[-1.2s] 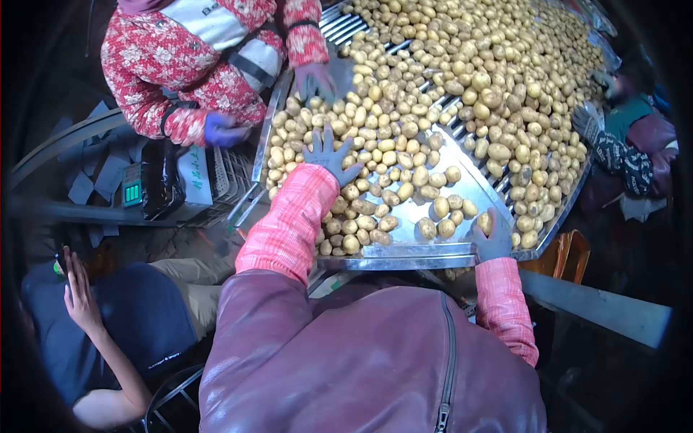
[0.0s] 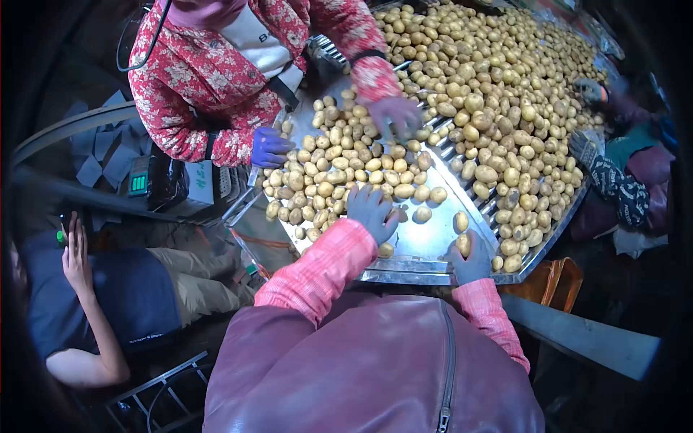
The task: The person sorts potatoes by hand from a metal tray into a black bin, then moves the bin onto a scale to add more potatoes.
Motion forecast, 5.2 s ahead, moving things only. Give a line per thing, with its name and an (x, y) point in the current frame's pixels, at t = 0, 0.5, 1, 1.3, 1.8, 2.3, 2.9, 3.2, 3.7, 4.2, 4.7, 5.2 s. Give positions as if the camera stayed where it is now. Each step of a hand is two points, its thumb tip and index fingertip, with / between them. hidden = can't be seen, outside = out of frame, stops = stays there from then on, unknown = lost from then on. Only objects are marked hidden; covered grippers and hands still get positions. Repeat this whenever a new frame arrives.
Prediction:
yellow potato: (465, 245) (463, 245) (462, 244) (462, 244) (463, 246) (405, 256) (400, 260) (400, 260) (396, 256) (395, 260) (394, 277) (383, 279)
yellow potato: hidden hidden hidden hidden hidden hidden hidden hidden (473, 257) (471, 258) (440, 258) (404, 257)
bunch of small potatoes: (349, 206) (339, 204) (289, 228) hidden hidden hidden hidden hidden hidden hidden hidden hidden
left hand: (396, 217)/(391, 202) (380, 215)/(374, 186) (350, 237)/(344, 222) (405, 252)/(405, 235) (352, 236)/(350, 222) (419, 257)/(419, 253) (414, 259)/(414, 250) (414, 261)/(413, 251) (406, 255)/(408, 247) (407, 259)/(409, 251) (407, 262)/(414, 257) (393, 247)/(414, 247)
right hand: (455, 249)/(470, 231) (455, 249)/(469, 232) (454, 250)/(467, 231) (454, 251)/(469, 231) (456, 250)/(469, 232) (509, 230)/(530, 216) (493, 230)/(516, 208) (477, 238)/(494, 213) (488, 249)/(504, 228) (483, 241)/(491, 232) (453, 237)/(452, 221) (474, 259)/(480, 248)

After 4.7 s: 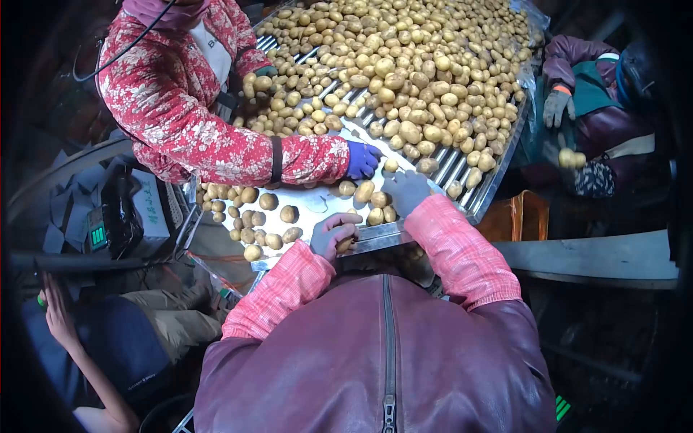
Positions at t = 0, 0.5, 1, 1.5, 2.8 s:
yellow potato: (343, 245) (331, 249) (317, 248) (321, 241) (278, 248)
yellow potato: (384, 215) (347, 223) (319, 221) (323, 216) (276, 226)
yellow potato: hidden (425, 199) (424, 193) (342, 228) (295, 233)
left hand: (350, 226)/(358, 220) (331, 214)/(353, 210) (298, 210)/(329, 213) (305, 203)/(337, 211) (257, 213)/(290, 202)
right hand: (394, 195)/(389, 180) (420, 207)/(423, 196) (418, 208)/(418, 200) (407, 194)/(408, 176) (380, 179)/(378, 170)

